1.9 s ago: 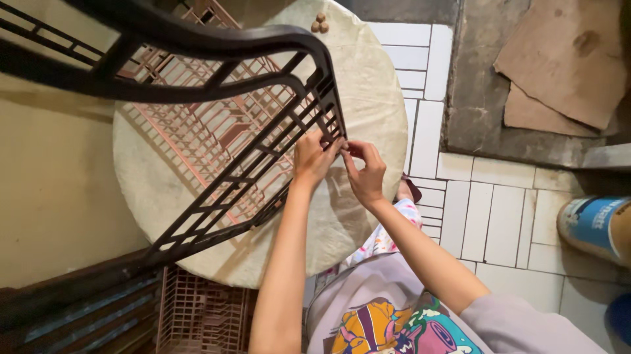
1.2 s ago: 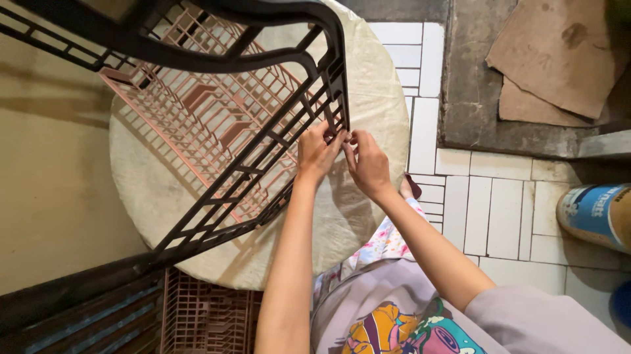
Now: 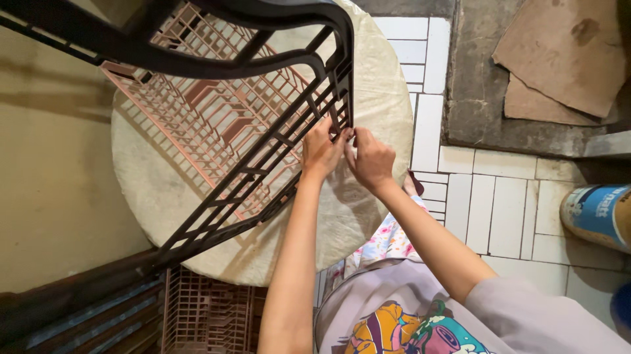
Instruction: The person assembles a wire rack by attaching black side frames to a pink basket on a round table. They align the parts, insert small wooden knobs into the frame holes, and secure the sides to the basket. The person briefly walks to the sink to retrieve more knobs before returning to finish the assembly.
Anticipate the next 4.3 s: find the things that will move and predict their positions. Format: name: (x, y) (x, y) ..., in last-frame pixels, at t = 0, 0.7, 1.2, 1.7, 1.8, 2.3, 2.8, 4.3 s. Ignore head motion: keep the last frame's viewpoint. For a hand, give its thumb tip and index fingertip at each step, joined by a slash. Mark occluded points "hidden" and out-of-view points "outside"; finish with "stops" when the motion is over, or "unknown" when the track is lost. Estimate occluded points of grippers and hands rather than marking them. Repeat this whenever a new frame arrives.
pink wire basket: (217, 113) (218, 115) (217, 112) (214, 110) (213, 111) (221, 112) (218, 105) (240, 105)
black side frame: (242, 133) (239, 135) (238, 138) (232, 145) (230, 145) (236, 145) (233, 143) (245, 248)
black side frame: (59, 39) (123, 33) (74, 35) (72, 35) (74, 36) (138, 8) (119, 10) outside
small brown knob: (322, 7) (322, 7) (322, 7) (322, 7) (322, 7) (322, 7) (322, 7) (390, 53)
left hand: (350, 129)/(339, 126) (350, 125)/(336, 124) (349, 124)/(337, 121) (347, 125)/(338, 121) (347, 125)/(337, 123) (348, 124)/(337, 122) (345, 122)/(333, 123) (376, 190)/(374, 186)
right hand: (346, 143)/(354, 136) (359, 133)/(358, 132) (351, 131)/(349, 133) (350, 135)/(352, 132) (347, 137)/(351, 127) (349, 128)/(347, 132) (348, 124)/(337, 135) (377, 60)/(377, 58)

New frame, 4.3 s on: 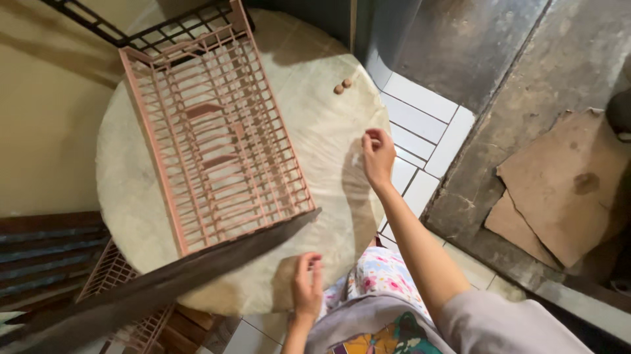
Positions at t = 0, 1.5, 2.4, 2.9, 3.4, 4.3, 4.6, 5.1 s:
pink wire basket: (217, 143) (220, 185) (213, 181) (213, 180) (212, 183) (219, 179) (212, 181) (219, 180)
black side frame: (168, 280) (204, 216) (198, 217) (203, 222) (203, 224) (209, 221) (198, 223) (208, 223)
small brown knob: (373, 141) (170, 290) (153, 299) (170, 288) (153, 298) (190, 277) (166, 295) (198, 274)
left hand: (315, 263)/(317, 257) (196, 266)/(199, 263) (198, 267)/(200, 264) (197, 268)/(198, 261) (198, 270)/(203, 261) (201, 267)/(208, 256) (193, 269)/(205, 259) (198, 266)/(208, 257)
right hand: (365, 136)/(366, 134) (211, 266)/(218, 262) (205, 269)/(209, 268) (218, 264)/(224, 265) (208, 269)/(214, 267) (230, 251)/(230, 257) (212, 270)/(222, 268) (237, 245)/(234, 256)

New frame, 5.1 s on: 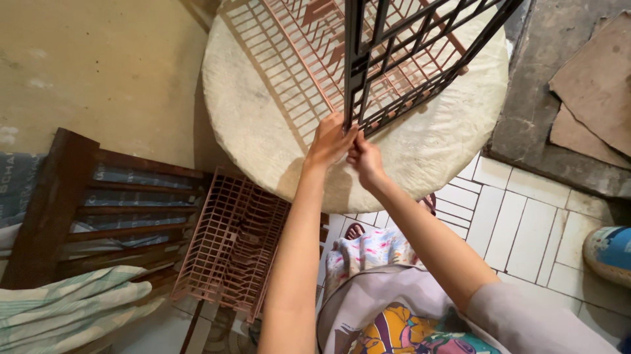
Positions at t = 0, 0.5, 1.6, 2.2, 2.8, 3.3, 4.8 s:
right hand: (359, 130)/(351, 145) (353, 139)/(357, 141) (361, 135)/(348, 141) (354, 146)/(358, 141) (358, 135)/(351, 145) (360, 130)/(353, 141) (356, 135)/(357, 135)

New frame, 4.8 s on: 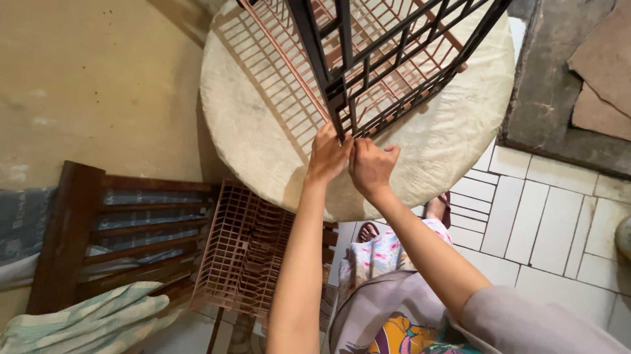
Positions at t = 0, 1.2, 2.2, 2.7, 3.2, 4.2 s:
pink wire basket: (355, 41) (356, 42) (356, 51) (353, 7) (376, 6) outside
black side frame: (404, 47) (404, 48) (402, 52) outside outside hidden
left hand: (349, 133)/(348, 136) (349, 135)/(344, 143) (343, 141)/(342, 143) (343, 105)/(334, 103) (315, 86)/(315, 82) (619, 42)/(619, 23)
right hand: (355, 146)/(356, 145) (348, 146)/(345, 153) (348, 144)/(341, 155) (479, 9)/outside (469, 22)/(493, 6) outside

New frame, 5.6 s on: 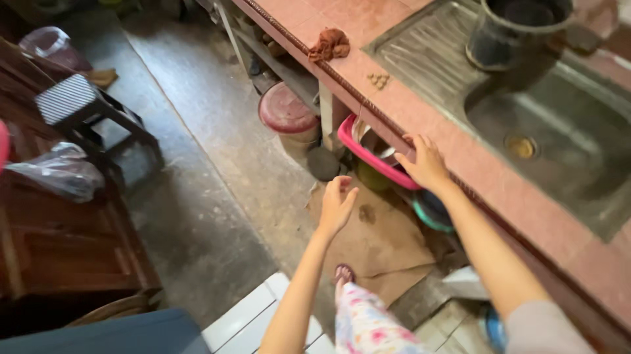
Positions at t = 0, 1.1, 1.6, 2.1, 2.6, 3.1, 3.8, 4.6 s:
handful of small brown knobs: (379, 81) (373, 163) (372, 168) (380, 174) (443, 226) outside outside outside
left hand: (356, 190)/(349, 180) (364, 152)/(369, 136) (361, 164)/(369, 152) (359, 146)/(359, 142) (392, 182)/(394, 181) outside outside outside
right hand: (397, 155)/(406, 137) (371, 160)/(373, 141) (371, 158)/(376, 150) (376, 164)/(382, 155) (436, 213)/(449, 214) outside outside outside

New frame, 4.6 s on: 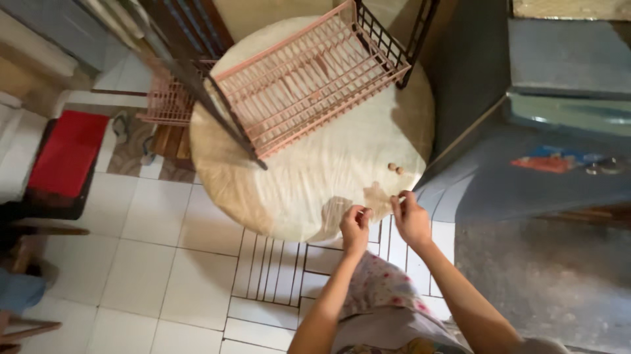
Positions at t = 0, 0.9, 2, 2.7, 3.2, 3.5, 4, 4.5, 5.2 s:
pink wire basket: (306, 84) (306, 84) (286, 78) (286, 69) (285, 72) (284, 69) (280, 74) (279, 76) (291, 70)
black side frame: (192, 79) (192, 79) outside outside (130, 9) (130, 5) (129, 17) (141, 26) (193, 15)
black side frame: (394, 29) (394, 29) outside outside outside outside outside outside outside
handful of small brown knobs: (400, 200) (372, 166) (362, 168) stops
left hand: (369, 210)/(365, 210) (360, 175)/(346, 171) (156, 91)/(147, 79) (163, 91)/(160, 82) (168, 98)/(153, 86) (171, 107)/(150, 100) (116, 54)/(107, 38) (141, 66)/(126, 52) (234, 191)/(241, 186)
right hand: (393, 200)/(401, 196) (370, 180)/(373, 164) outside outside outside/(405, 1) (383, 20)/(409, 1) outside outside (363, 141)/(384, 131)

